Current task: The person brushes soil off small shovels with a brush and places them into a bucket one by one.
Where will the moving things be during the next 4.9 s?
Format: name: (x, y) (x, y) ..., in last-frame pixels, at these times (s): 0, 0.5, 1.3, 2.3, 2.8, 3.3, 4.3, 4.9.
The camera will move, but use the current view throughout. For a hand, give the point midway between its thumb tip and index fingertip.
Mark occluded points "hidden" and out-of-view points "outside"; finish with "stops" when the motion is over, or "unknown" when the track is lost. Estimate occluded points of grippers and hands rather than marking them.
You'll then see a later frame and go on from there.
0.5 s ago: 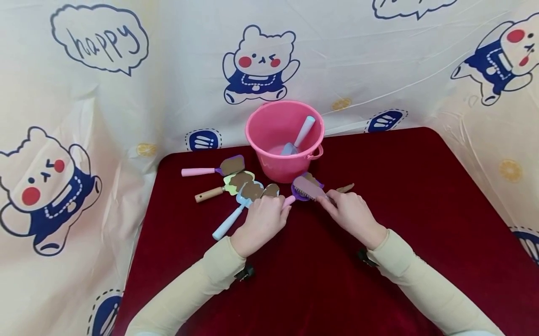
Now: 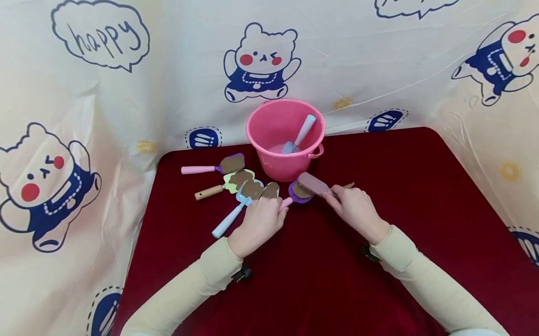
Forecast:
pink scrub brush: (322, 189) (321, 190) (315, 197) (321, 188) (324, 188) (322, 189) (319, 190) (330, 181)
right hand: (320, 200) (317, 201) (316, 204) (318, 200) (321, 197) (320, 199) (320, 198) (327, 190)

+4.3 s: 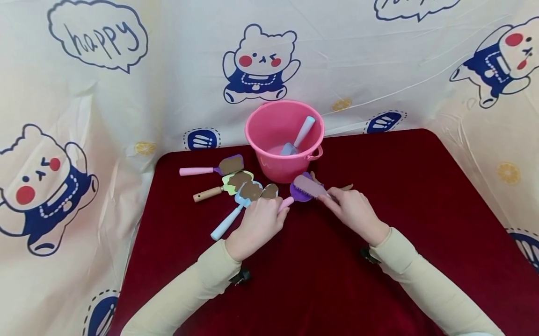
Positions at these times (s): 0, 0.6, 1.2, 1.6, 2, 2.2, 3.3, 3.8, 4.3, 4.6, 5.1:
pink scrub brush: (318, 191) (329, 183) (331, 186) (333, 183) (320, 191) (326, 187) (331, 183) (324, 197) (325, 194) (319, 201) (324, 197)
right hand: (319, 200) (326, 192) (327, 194) (329, 192) (317, 201) (323, 198) (328, 191) (323, 208) (323, 208) (320, 211) (323, 206)

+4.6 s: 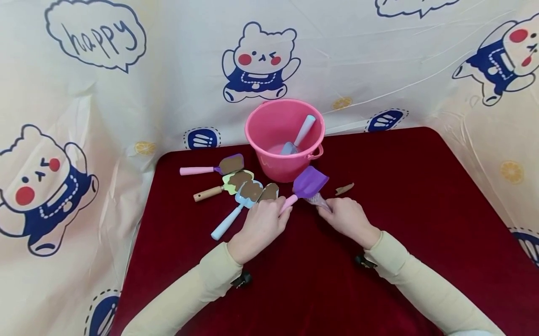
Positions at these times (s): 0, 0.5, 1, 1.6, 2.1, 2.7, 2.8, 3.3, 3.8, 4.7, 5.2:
pink scrub brush: (319, 201) (324, 197) (327, 195) (333, 192) (333, 193) (330, 190) (330, 189) (330, 191) (332, 193) (328, 195) (327, 195)
purple shovel with pink handle: (297, 196) (298, 196) (298, 196) (300, 198) (299, 199) (286, 179) (280, 167) (275, 143) (265, 140) (265, 144) (265, 144)
light blue pointed shovel: (268, 196) (268, 196) (268, 196) (268, 196) (268, 196) (268, 196) (268, 196) (268, 196) (268, 196) (261, 213) (261, 213)
left hand: (279, 212) (279, 211) (279, 212) (280, 216) (279, 217) (266, 193) (260, 180) (259, 149) (260, 137) (250, 214) (247, 222)
right hand: (320, 211) (323, 206) (323, 204) (327, 203) (328, 204) (328, 199) (331, 198) (332, 202) stops

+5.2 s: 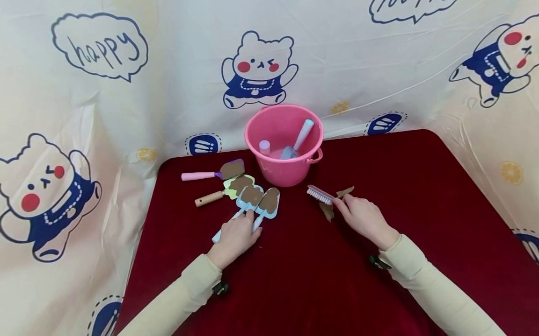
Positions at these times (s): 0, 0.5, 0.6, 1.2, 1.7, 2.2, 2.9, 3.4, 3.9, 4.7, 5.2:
pink scrub brush: (327, 198) (328, 197) (328, 197) (315, 202) (307, 203) (311, 199) (309, 200) (309, 197) stops
light blue pointed shovel: (261, 217) (262, 217) (263, 218) (280, 211) (289, 206) (286, 205) (283, 204) stops
brown clay soil piece: (269, 200) (270, 203) (273, 204) (290, 200) (305, 189) stops
left hand: (248, 226) (246, 226) (247, 227) (264, 222) (273, 215) (271, 218) stops
right hand: (333, 208) (332, 209) (331, 210) (318, 215) (309, 216) (313, 214) (311, 214) (310, 210) stops

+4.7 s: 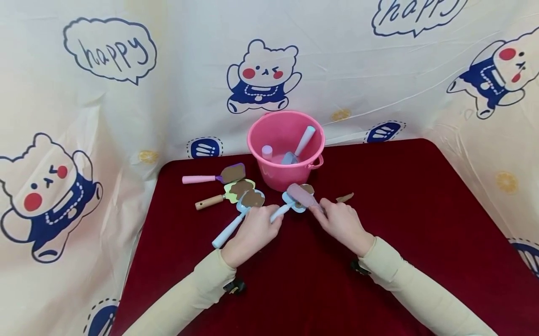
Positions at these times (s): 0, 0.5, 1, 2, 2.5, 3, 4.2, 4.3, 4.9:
pink scrub brush: (309, 201) (312, 199) (310, 202) (313, 196) (316, 195) (320, 195) (315, 195) (311, 199) (320, 195)
right hand: (310, 214) (312, 214) (312, 215) (313, 211) (316, 210) (321, 209) (317, 208) (317, 210) (322, 207)

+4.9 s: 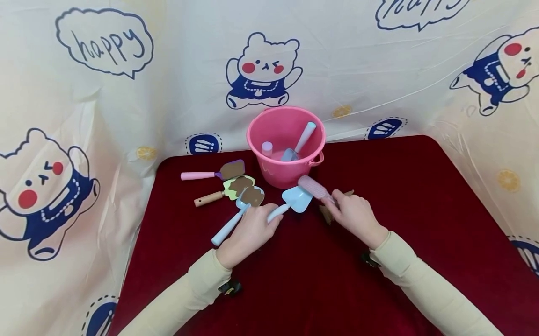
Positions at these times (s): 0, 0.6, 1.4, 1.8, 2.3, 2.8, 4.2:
pink scrub brush: (320, 192) (324, 191) (321, 198) (316, 209) (321, 203) (318, 204) (328, 197)
right hand: (322, 205) (325, 204) (322, 209) (316, 221) (321, 215) (318, 216) (326, 211)

